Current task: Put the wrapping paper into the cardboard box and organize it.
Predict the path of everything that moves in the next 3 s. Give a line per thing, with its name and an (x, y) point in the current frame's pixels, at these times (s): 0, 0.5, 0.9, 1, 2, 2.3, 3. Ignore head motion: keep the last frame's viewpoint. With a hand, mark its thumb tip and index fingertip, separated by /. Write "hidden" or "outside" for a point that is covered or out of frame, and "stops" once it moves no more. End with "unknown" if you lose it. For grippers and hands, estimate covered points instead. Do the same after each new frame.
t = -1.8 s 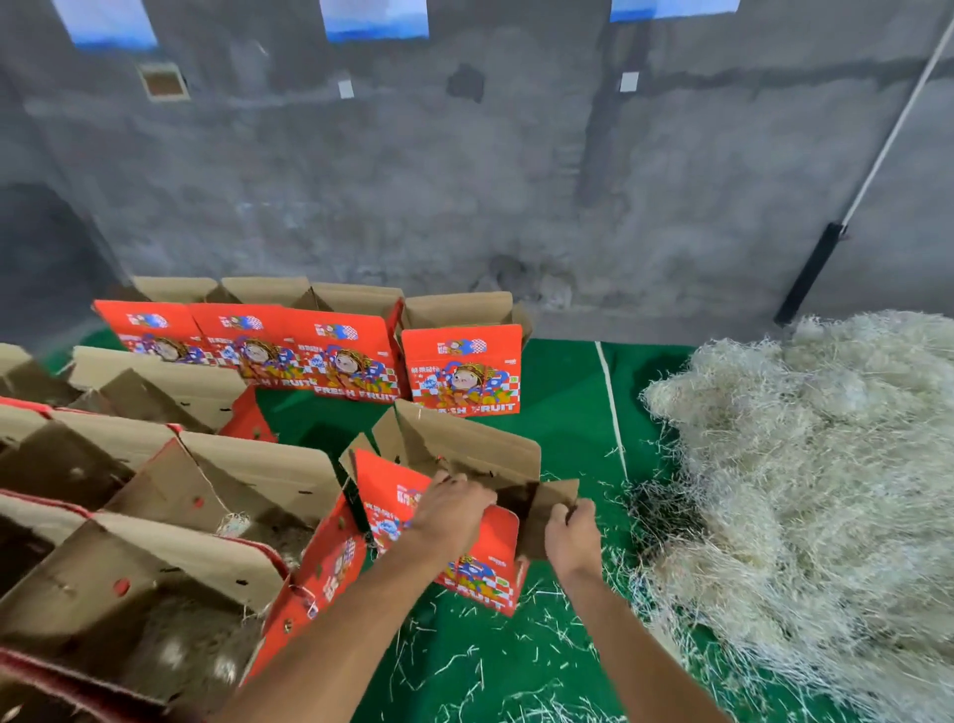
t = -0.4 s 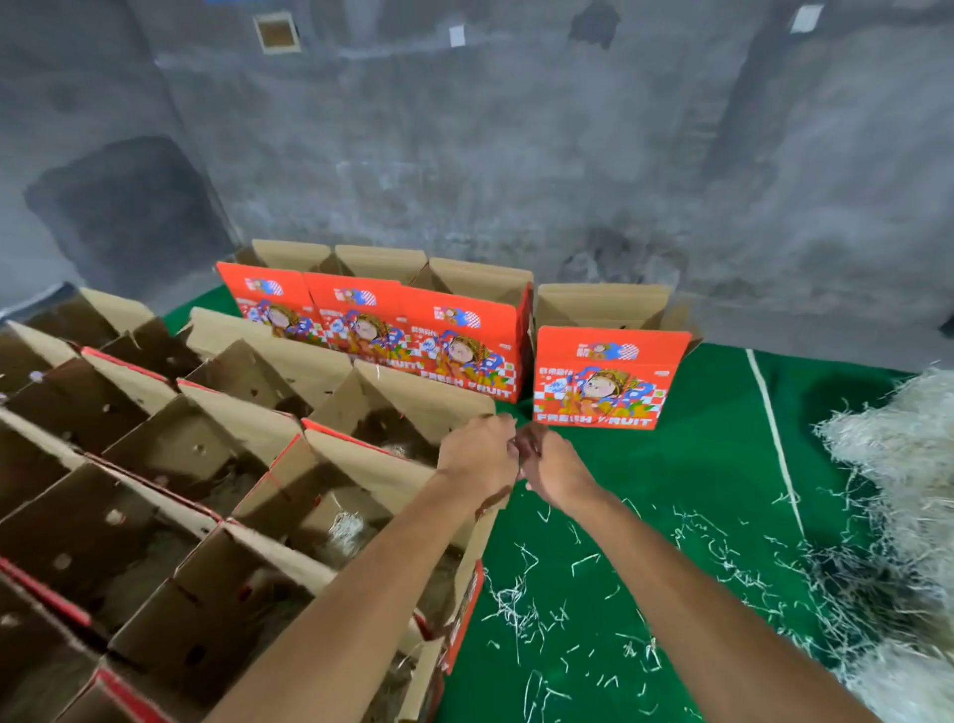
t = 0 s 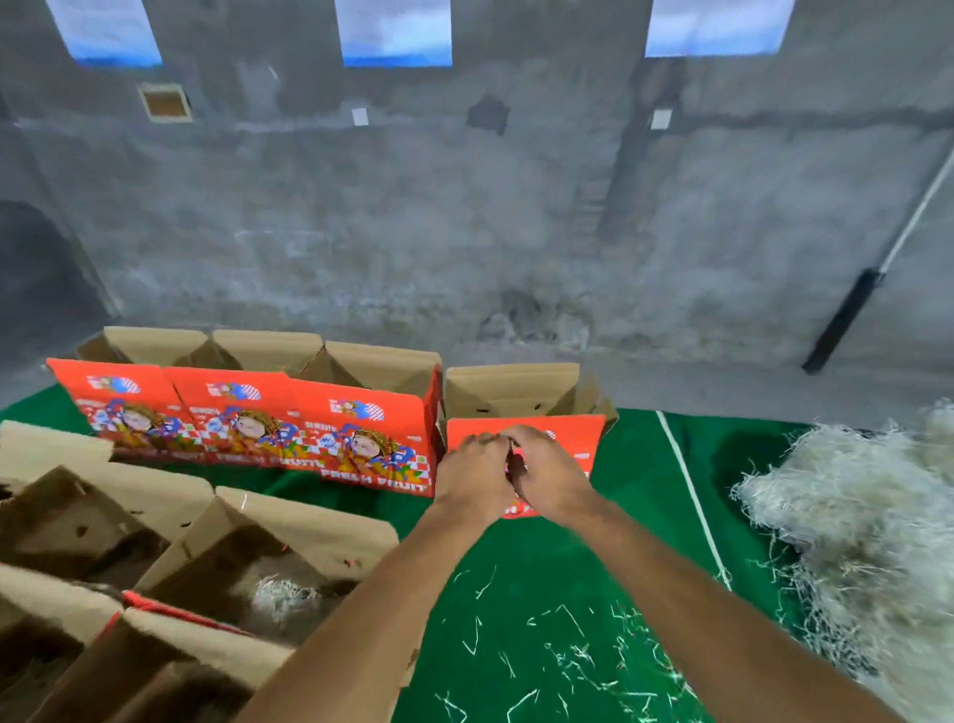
red cardboard fruit box: (522, 425) (512, 439) (539, 504) (553, 549) outside outside outside
left hand: (498, 474)/(505, 448) (487, 460)/(496, 452) (514, 527)/(522, 515) (527, 566)/(543, 557) outside outside outside
right hand: (517, 469)/(497, 447) (562, 458)/(546, 447) (604, 513)/(583, 512) (622, 555)/(598, 549) outside outside outside

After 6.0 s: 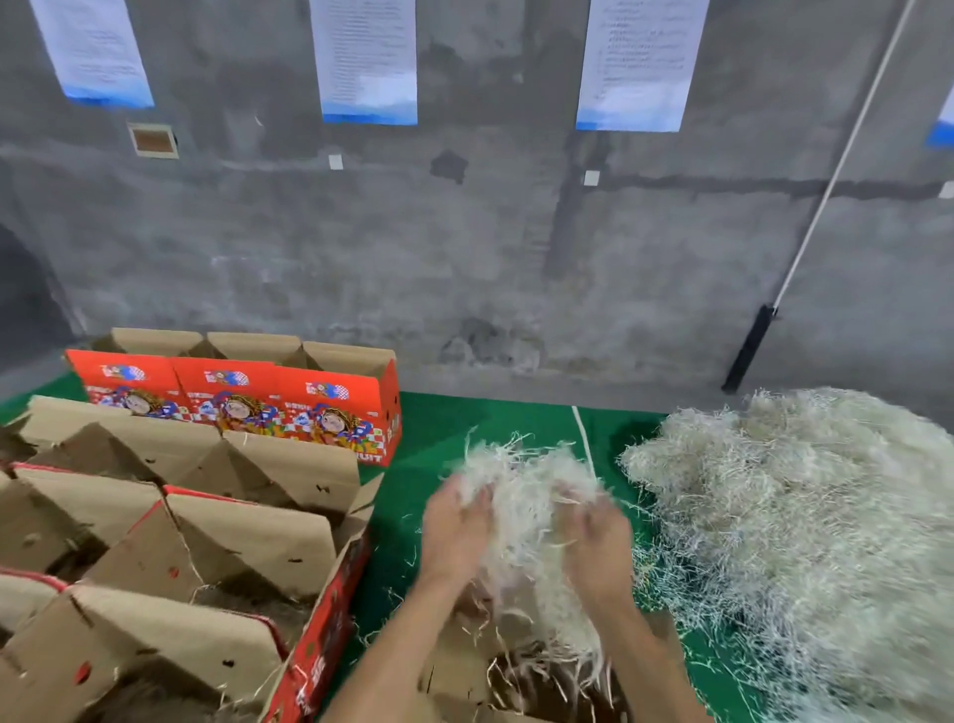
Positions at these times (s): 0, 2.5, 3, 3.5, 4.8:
bunch of shredded wrapping paper: (525, 529) hidden (531, 570) (563, 571) (543, 457)

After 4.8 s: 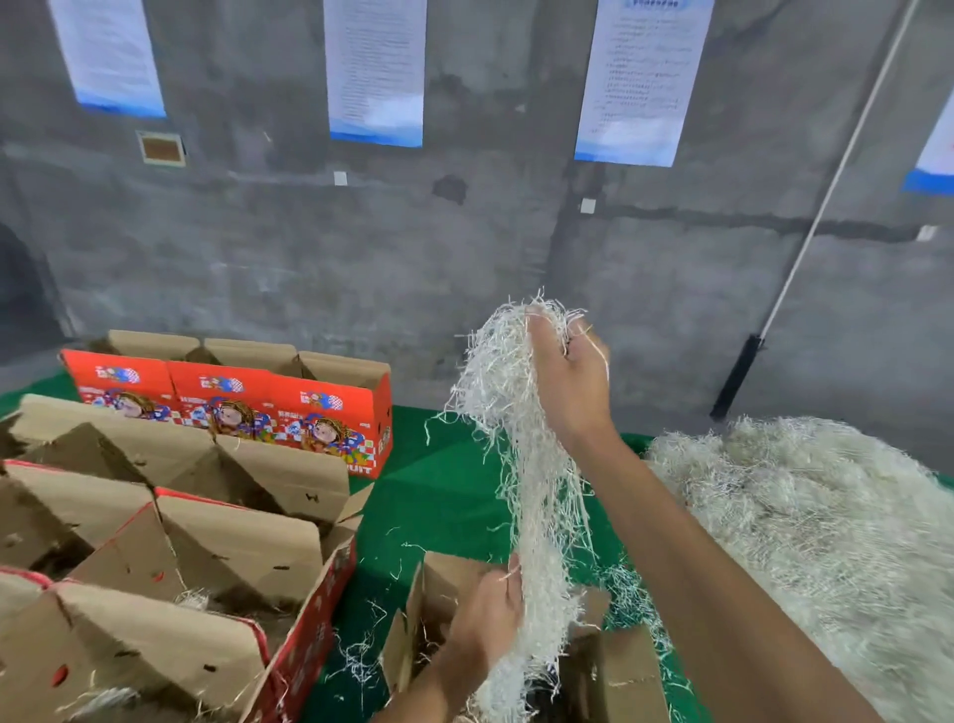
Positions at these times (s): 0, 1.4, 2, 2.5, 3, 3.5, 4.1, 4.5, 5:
bunch of shredded wrapping paper: (529, 470) (527, 508) (504, 599) (490, 595) (488, 566) (508, 610) (508, 582) (502, 629) (499, 613)
right hand: (537, 312)/(547, 319) (556, 325)/(524, 340) (500, 533)/(529, 508) (520, 539)/(541, 520) (456, 707)/(451, 714) (535, 620)/(546, 635) (532, 616)/(528, 610) (565, 700)/(585, 717) (548, 659)/(567, 632)

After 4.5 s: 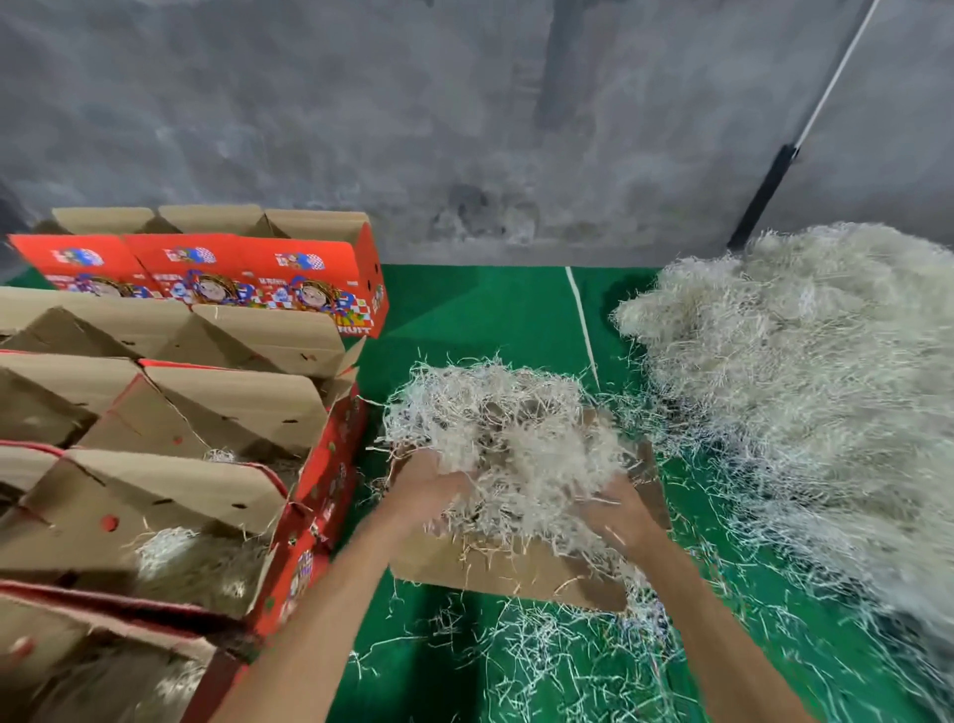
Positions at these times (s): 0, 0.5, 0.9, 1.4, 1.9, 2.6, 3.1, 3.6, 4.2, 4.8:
bunch of shredded wrapping paper: (504, 450) (500, 437) (489, 430) (503, 464) (490, 407) (515, 477) (502, 497) (506, 512) (494, 501) (510, 506)
left hand: (480, 479)/(445, 468) (469, 465)/(454, 474) (483, 504)/(483, 501) (498, 396)/(453, 339) (463, 343)/(457, 310) (495, 495)/(488, 432) (490, 509)/(489, 472) (468, 521)/(475, 517) (462, 506)/(468, 503) (462, 507)/(470, 503)
right hand: (566, 501)/(585, 512) (550, 470)/(568, 447) (528, 470)/(538, 483) (519, 354)/(553, 355) (520, 311)/(520, 310) (577, 462)/(548, 439) (531, 502)/(530, 485) (542, 531)/(524, 512) (513, 511)/(503, 501) (567, 508)/(554, 506)

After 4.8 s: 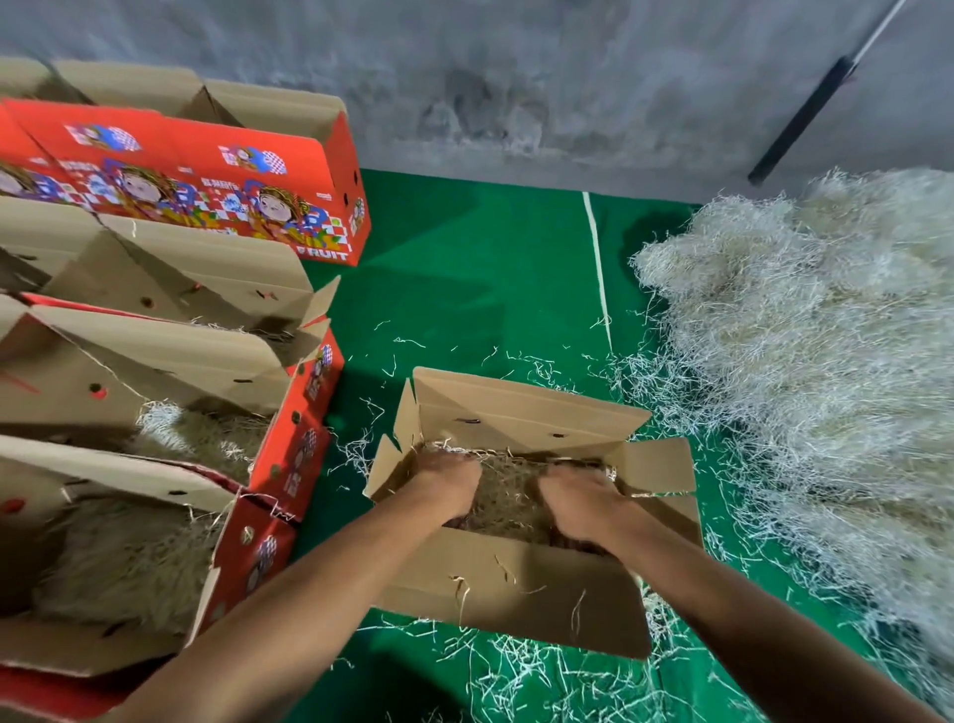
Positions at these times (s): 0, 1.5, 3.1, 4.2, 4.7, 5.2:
left hand: (452, 492)/(461, 484) (497, 508)/(493, 505) (439, 511)/(443, 490) unknown
right hand: (573, 501)/(556, 494) (540, 516)/(537, 501) (562, 546)/(563, 532) unknown

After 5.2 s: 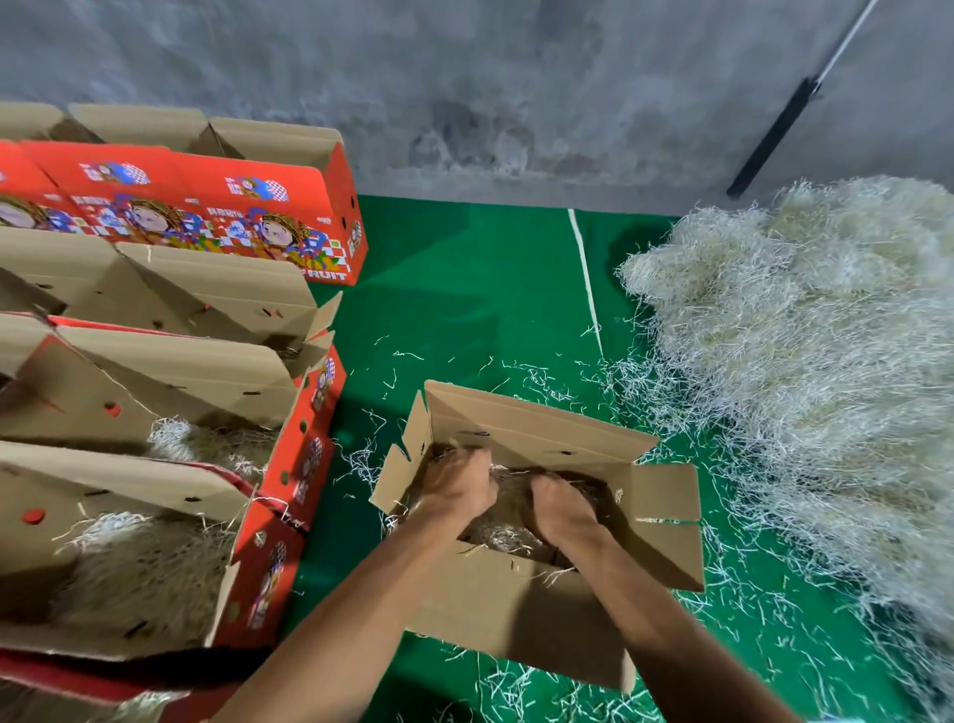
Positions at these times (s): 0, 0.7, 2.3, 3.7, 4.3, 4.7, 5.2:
red cardboard fruit box: (531, 522) (531, 522) (531, 522) (510, 480) (491, 461) (538, 401) (435, 291)
bunch of shredded wrapping paper: (510, 507) (510, 504) (520, 495) (543, 496) (531, 466) (537, 416) (448, 305)
left hand: (492, 481)/(487, 467) (490, 533)/(482, 536) (505, 505)/(498, 502) (572, 536)/(547, 450) (476, 496)/(507, 479) (477, 409)/(496, 407) (408, 315)/(421, 309)
right hand: (547, 495)/(536, 495) (520, 568)/(525, 550) (543, 506)/(544, 503) (567, 438)/(621, 395) (581, 438)/(580, 420) (587, 447)/(591, 432) (489, 291)/(485, 311)

